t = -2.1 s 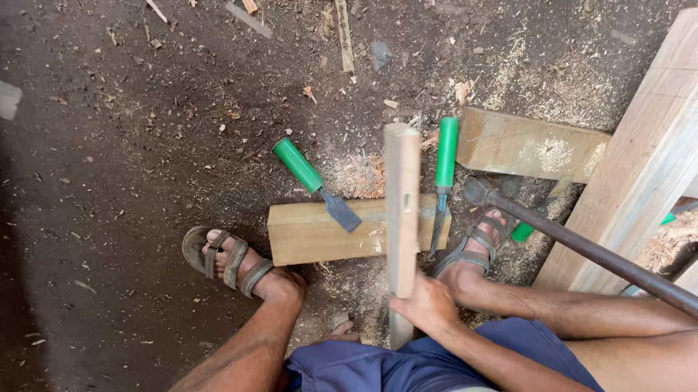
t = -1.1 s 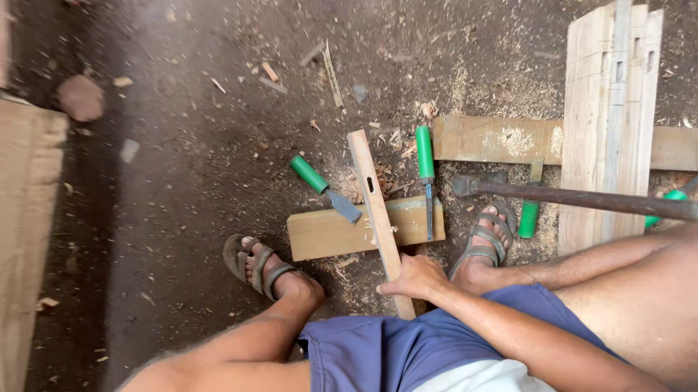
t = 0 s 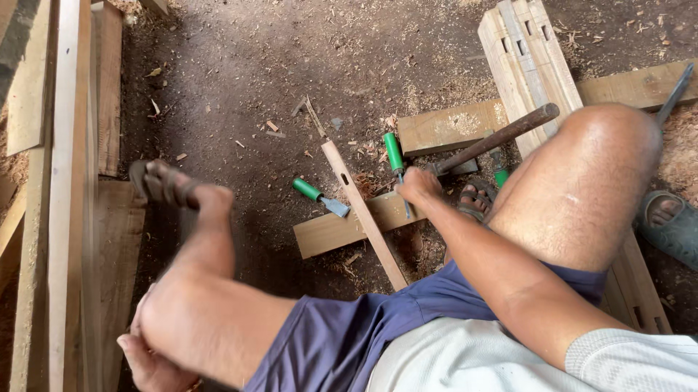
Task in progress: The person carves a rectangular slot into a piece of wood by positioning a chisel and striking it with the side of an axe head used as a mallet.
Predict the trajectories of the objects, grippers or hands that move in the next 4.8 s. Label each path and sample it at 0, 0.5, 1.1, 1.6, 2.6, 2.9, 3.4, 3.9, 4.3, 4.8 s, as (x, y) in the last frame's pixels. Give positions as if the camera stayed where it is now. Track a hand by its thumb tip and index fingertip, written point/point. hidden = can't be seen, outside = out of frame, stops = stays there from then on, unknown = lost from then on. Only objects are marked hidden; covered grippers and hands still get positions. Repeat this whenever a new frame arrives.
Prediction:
narrow green-handled chisel: (398, 172) (380, 148) (255, 142) (257, 147) (263, 145) (285, 122) (316, 123) (311, 131) stops
long-handled axe (adze): (489, 143) (489, 143) (489, 143) (489, 143) outside (486, 63) (508, 39) (522, 39) (518, 41) (514, 41)
left hand: (152, 310)/(172, 293) (298, 101)/(285, 77) (217, 103)/(240, 98) (207, 112)/(230, 100) (257, 102)/(232, 90) (329, 117)/(316, 113) (352, 126)/(339, 123) (349, 141)/(333, 135) stops
right hand: (401, 189)/(407, 186) (383, 170)/(392, 171) (321, 191)/(322, 183) (386, 169)/(386, 160) (487, 18)/outside (456, 54)/(465, 62) (480, 24)/(490, 35) (504, 15)/(515, 19) (499, 22)/(510, 23) (491, 23)/(502, 25)

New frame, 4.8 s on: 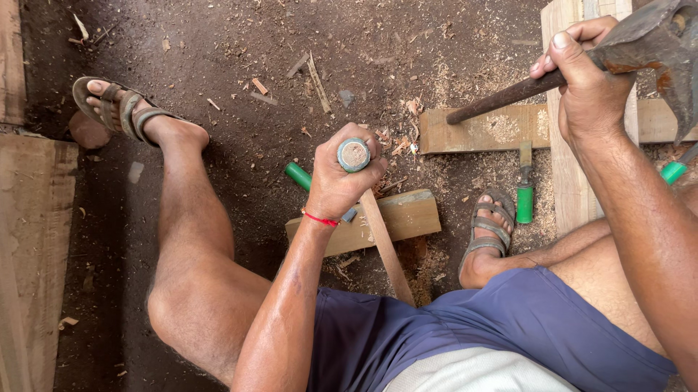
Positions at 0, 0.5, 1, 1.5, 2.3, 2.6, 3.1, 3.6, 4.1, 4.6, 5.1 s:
narrow green-handled chisel: (353, 158) (364, 170) hidden hidden (375, 176) (385, 180) (370, 151) (340, 148) (343, 145) (340, 147) (354, 146)
long-handled axe (adze): (583, 65) (547, 86) (489, 157) (478, 164) (519, 182) (538, 177) (499, 176) (486, 103) (543, 68) (557, 59) (541, 61)
left hand: (384, 165)/(371, 156) (389, 177)/(382, 167) (394, 182)/(393, 155) (396, 184)/(390, 162) (405, 189)/(398, 170) (412, 188)/(401, 173) (396, 159)/(385, 153) (382, 143)/(362, 145) (380, 142)/(361, 146) (379, 143)/(359, 147) (389, 148)/(372, 146)
right hand: (559, 41)/(570, 44) (492, 69)/(501, 75) (425, 163)/(411, 149) (420, 164)/(410, 150) (445, 149)/(436, 131) (429, 182)/(413, 164) (426, 160)/(437, 147) (448, 109)/(463, 103) (517, 54)/(546, 54) (526, 47)/(554, 46) (511, 51)/(535, 52)

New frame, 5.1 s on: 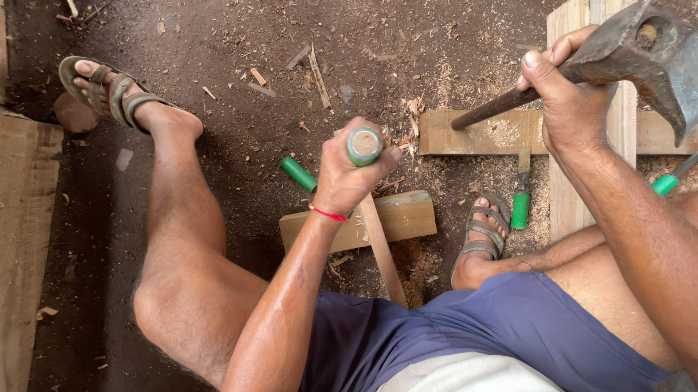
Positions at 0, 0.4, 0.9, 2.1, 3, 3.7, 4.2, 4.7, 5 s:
narrow green-handled chisel: (364, 149) (348, 157) (373, 167) (374, 179) hidden hidden hidden hidden hidden
long-handled axe (adze): (567, 74) (566, 80) (536, 129) (532, 203) (551, 180) (483, 169) (483, 161) (472, 168) (512, 141)
left hand: (400, 153)/(383, 150) (389, 162)/(369, 159) (405, 169)/(389, 164) (404, 186)/(395, 157) (403, 192)/(398, 162) (403, 197)/(391, 171) (400, 198)/(394, 164) (398, 198)/(388, 166) (404, 196)/(396, 175)
right hand: (531, 60)/(557, 63) (525, 67)/(548, 67) (458, 164)/(459, 136) (423, 200)/(422, 170) (434, 181)/(434, 172) (414, 174)/(417, 162) (411, 173)/(412, 162) (408, 169)/(407, 160) (424, 169)/(426, 156)

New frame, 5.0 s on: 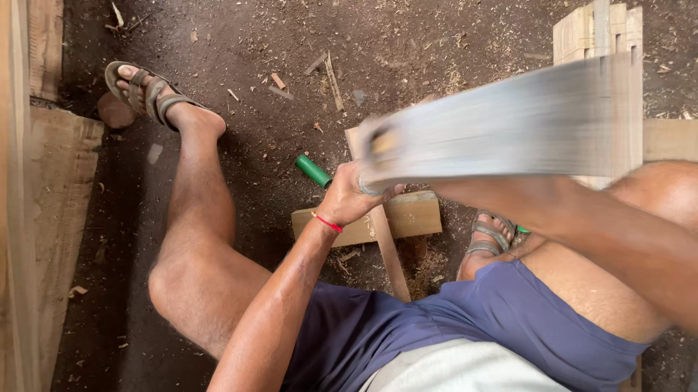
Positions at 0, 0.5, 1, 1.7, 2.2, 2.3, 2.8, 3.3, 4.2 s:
narrow green-handled chisel: hidden hidden hidden (317, 135) (315, 143) (315, 143) (298, 155) (421, 152) (420, 140)
long-handled axe (adze): (491, 136) (469, 152) (478, 152) (525, 107) (514, 85) (509, 85) (517, 78) (531, 79) (528, 85)
left hand: (400, 192)/(394, 171) (398, 195)/(388, 169) (400, 197)/(396, 168) (363, 123)/(339, 123) (354, 132)/(334, 137) (352, 132)/(334, 138) (336, 145)/(320, 149) (447, 164)/(437, 137) (437, 154)/(432, 132)
right hand: (409, 163)/(412, 150) (406, 150)/(403, 136) (427, 172)/(410, 167) (485, 98)/(499, 104) (513, 68)/(527, 79) (513, 65)/(526, 77) (501, 60)/(517, 72) (485, 71)/(503, 79) (481, 81)/(501, 86)

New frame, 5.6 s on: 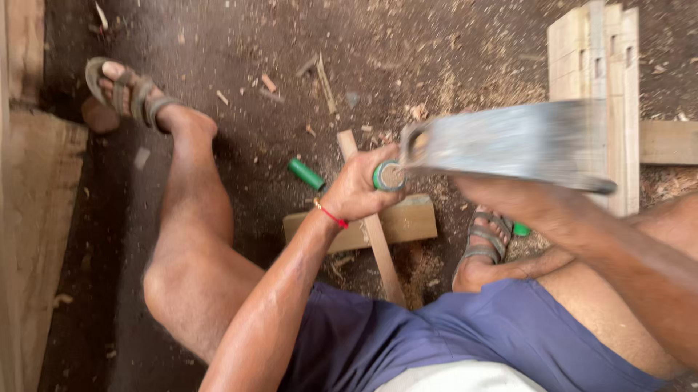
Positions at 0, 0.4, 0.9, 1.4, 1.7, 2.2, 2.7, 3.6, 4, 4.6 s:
narrow green-handled chisel: (385, 176) (377, 178) (381, 174) (368, 168) (306, 129) (309, 193) (308, 195) (310, 195) (312, 194) (305, 194)
long-handled axe (adze): (502, 147) (487, 165) (491, 164) (508, 143) (527, 93) (545, 77) (538, 75) (531, 76) (487, 89) (477, 96)
left hand: (403, 191)/(402, 167) (401, 195)/(408, 166) (405, 186)/(408, 161) (395, 170)/(379, 166) (342, 112)/(327, 120) (291, 183)/(272, 184) (293, 190)/(275, 188) (289, 192)/(273, 191) (301, 192)/(286, 191) (291, 192)/(277, 191)
right hand: (461, 154)/(447, 134) (434, 177)/(427, 157) (405, 177)/(406, 164) (438, 163)/(448, 156) (472, 91)/(493, 92) (507, 66)/(527, 67) (502, 69)/(525, 68) (488, 71)/(509, 71) (431, 98)/(441, 101) (423, 109)/(434, 108)

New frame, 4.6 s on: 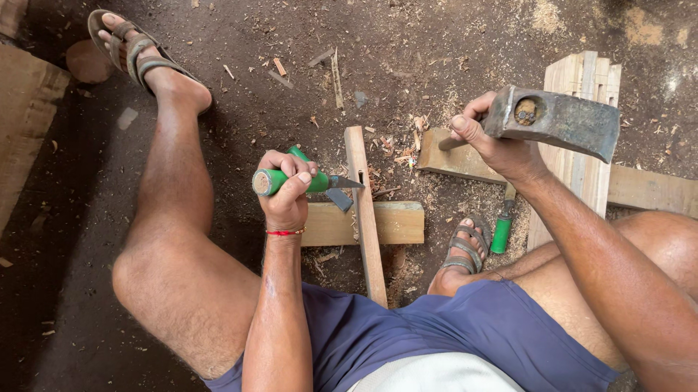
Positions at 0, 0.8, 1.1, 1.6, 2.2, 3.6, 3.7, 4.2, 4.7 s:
narrow green-handled chisel: (317, 182) (310, 192) hidden hidden hidden (340, 172) (318, 173) (346, 118) (369, 136)
long-handled axe (adze): (510, 122) (423, 164) (434, 163) (468, 177) (474, 183) (514, 171) (509, 165) (571, 139) (570, 127)
left hand: (304, 177)/(289, 173) (343, 183)/(326, 157) (346, 179)/(331, 157) (377, 180)/(366, 157) (382, 175)/(376, 160) (383, 166)/(364, 163) (367, 160)/(346, 145) (386, 112)/(346, 83) (395, 144)/(387, 133)
right hand: (454, 122)/(464, 124) (369, 167)/(355, 148) (368, 169)/(357, 158) (416, 182)/(397, 165) (416, 182)/(416, 174) (470, 159)/(479, 164) (462, 155)/(476, 165) (542, 118)/(561, 122) (532, 114)/(551, 118)

